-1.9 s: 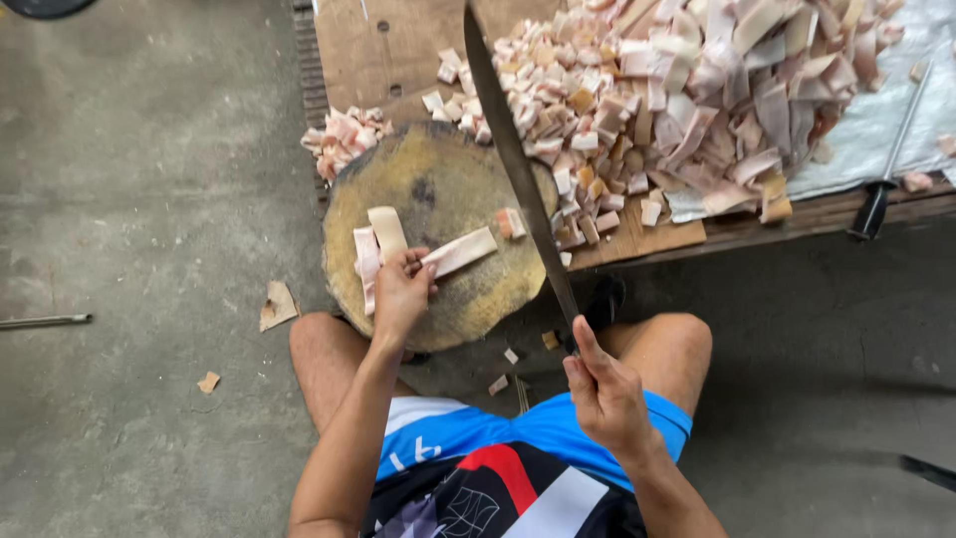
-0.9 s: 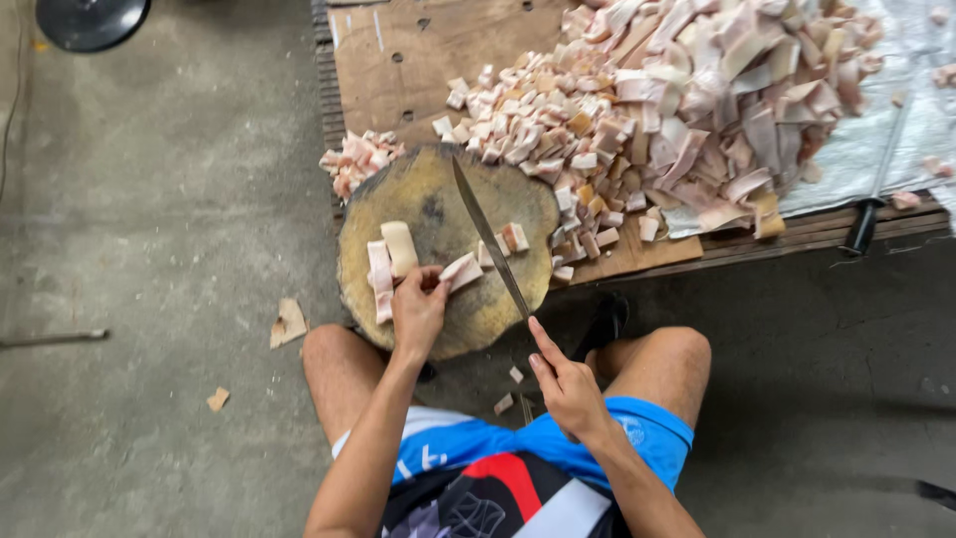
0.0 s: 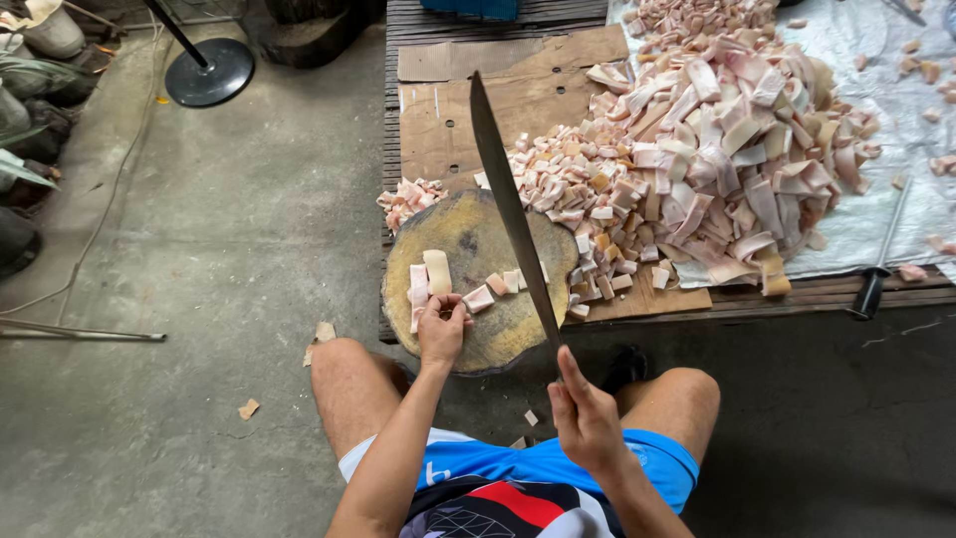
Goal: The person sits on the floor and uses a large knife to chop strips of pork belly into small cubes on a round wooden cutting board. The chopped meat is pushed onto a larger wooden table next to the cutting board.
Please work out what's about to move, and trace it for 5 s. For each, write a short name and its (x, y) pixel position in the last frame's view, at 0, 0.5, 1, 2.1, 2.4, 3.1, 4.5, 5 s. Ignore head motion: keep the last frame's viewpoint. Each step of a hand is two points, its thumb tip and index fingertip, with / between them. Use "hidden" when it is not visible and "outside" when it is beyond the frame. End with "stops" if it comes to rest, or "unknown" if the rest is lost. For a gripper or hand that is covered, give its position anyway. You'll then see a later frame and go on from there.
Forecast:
large machete knife: (523, 247) (507, 306) (617, 303) (544, 347) (529, 282) (487, 267) (516, 223) (501, 266)
cream-skinned pork strip: (438, 272) (438, 272) (438, 272) (468, 281) (488, 295) (475, 284) (469, 285) (466, 281)
left hand: (462, 303)/(461, 300) (468, 296)/(460, 292) (539, 277)/(525, 260) (462, 293)/(459, 300) (476, 297)/(474, 293) (456, 289)/(452, 280) stops
right hand: (554, 391)/(564, 350) (543, 386)/(543, 346) (617, 406)/(632, 368) (558, 414)/(565, 376) (548, 370)/(560, 328) (513, 359)/(518, 322) (536, 366)/(547, 325) (523, 353)/(529, 313)

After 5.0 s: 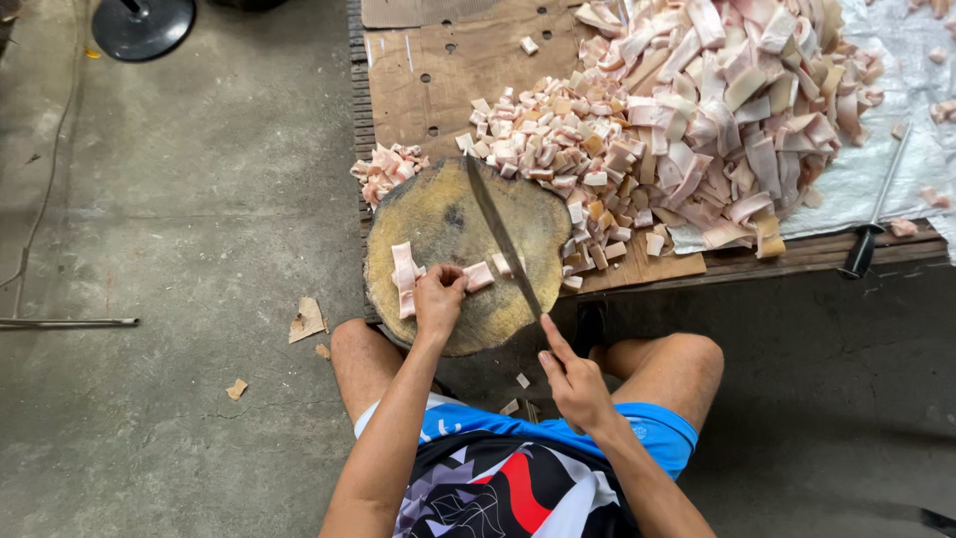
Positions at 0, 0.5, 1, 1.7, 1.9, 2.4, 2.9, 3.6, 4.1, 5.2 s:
large machete knife: (514, 262) (503, 298) (608, 256) (557, 264) (596, 225) (555, 284) (548, 290) (543, 264) (533, 273) (506, 272)
long pink pork strip: (406, 293) (406, 293) (406, 293) hidden hidden hidden (494, 268) (487, 293) (479, 286) (468, 283)
folded pink pork strip: (403, 262) (403, 262) (403, 262) (421, 258) (433, 269) (442, 224) (428, 230) stops
left hand: (463, 277)/(460, 275) (460, 279)/(457, 279) (531, 263)/(515, 247) (428, 280)/(398, 265) (426, 278)/(412, 272) (416, 226)/(408, 223) (484, 274)/(471, 258) (455, 298)/(453, 287) (449, 291)/(452, 286) (454, 284)/(458, 282)
right hand: (544, 353)/(547, 310) (533, 382)/(534, 342) (604, 359)/(625, 318) (590, 343)/(592, 307) (617, 307)/(618, 274) (563, 358)/(575, 319) (551, 355)/(559, 324) (575, 385)/(586, 342) (564, 387)/(568, 345) (541, 383)/(545, 340)

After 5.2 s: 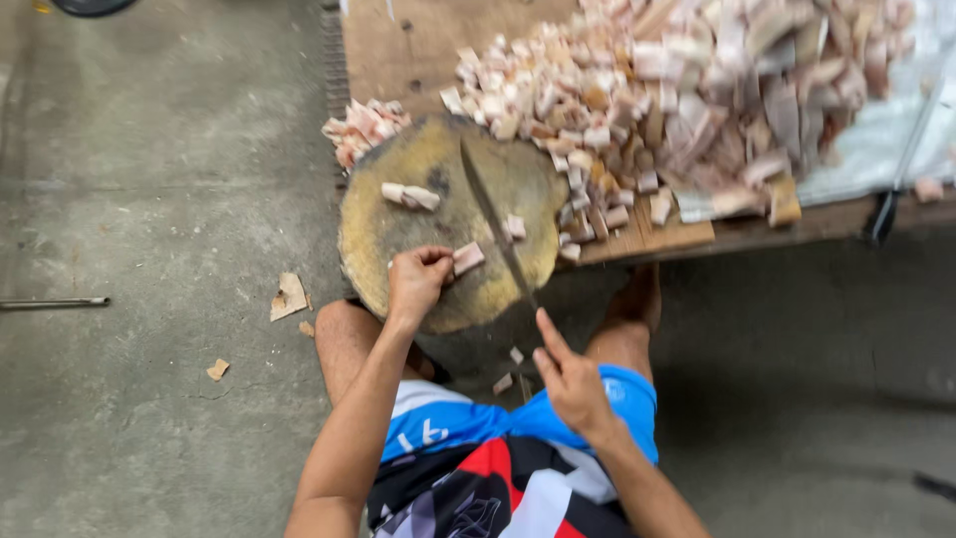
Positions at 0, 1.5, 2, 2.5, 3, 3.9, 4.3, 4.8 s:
large machete knife: (505, 247) (515, 293) (512, 288) (475, 281) (505, 255) (473, 281) (497, 228) (491, 274)
folded pink pork strip: (411, 196) (459, 247) (454, 261) (443, 267) (457, 258) (451, 267) (435, 273) (442, 276)
left hand: (448, 259)/(453, 256) (430, 231)/(443, 232) (443, 261)/(445, 244) (432, 267)/(437, 268) (433, 269)/(438, 271) (426, 273)/(427, 273) (415, 281)/(415, 273) (443, 288)/(422, 272)
right hand: (541, 365)/(546, 320) (547, 375)/(551, 333) (540, 378)/(545, 334) (523, 383)/(525, 338) (549, 389)/(556, 338) (513, 376)/(507, 338) (537, 385)/(541, 340) (521, 367)/(518, 326)

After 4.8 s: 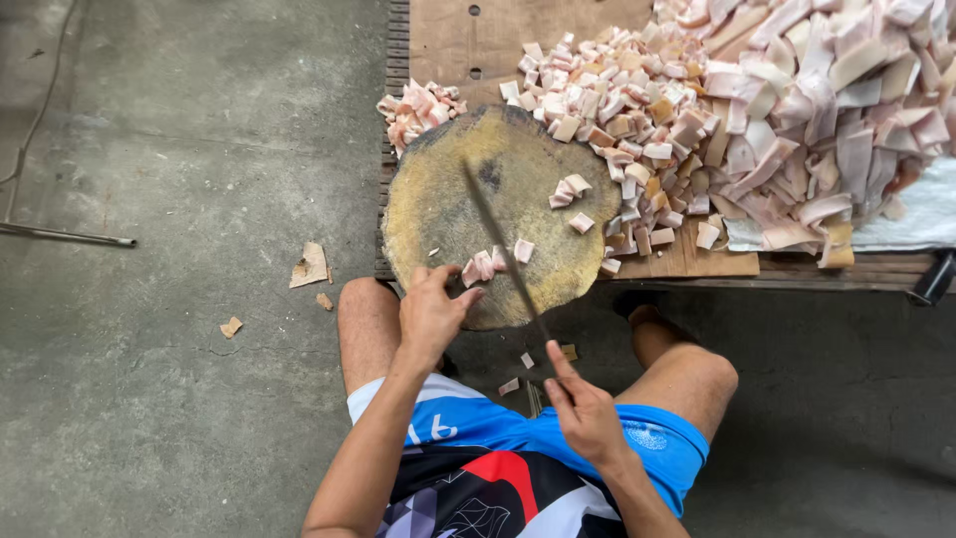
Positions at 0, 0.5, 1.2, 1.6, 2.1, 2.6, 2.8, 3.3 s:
large machete knife: (512, 269) (570, 276) (534, 274) (638, 289) (618, 298) (503, 233) stops
folded pink pork strip: (475, 271) (458, 266) (499, 245) hidden hidden hidden hidden hidden
left hand: (473, 282)/(453, 264) (450, 272)/(441, 267) (492, 227)/(499, 212) (563, 243)/(539, 203) (531, 238)/(530, 219) (479, 240)/(467, 223) (493, 204)/(477, 182) (588, 134)/(572, 141)
right hand: (551, 375)/(554, 333) (581, 388)/(595, 341) (561, 380)/(573, 333) (648, 414)/(674, 369) (640, 390)/(674, 340) (551, 329)/(564, 285) (659, 297)/(698, 253) (870, 232)/(881, 209)

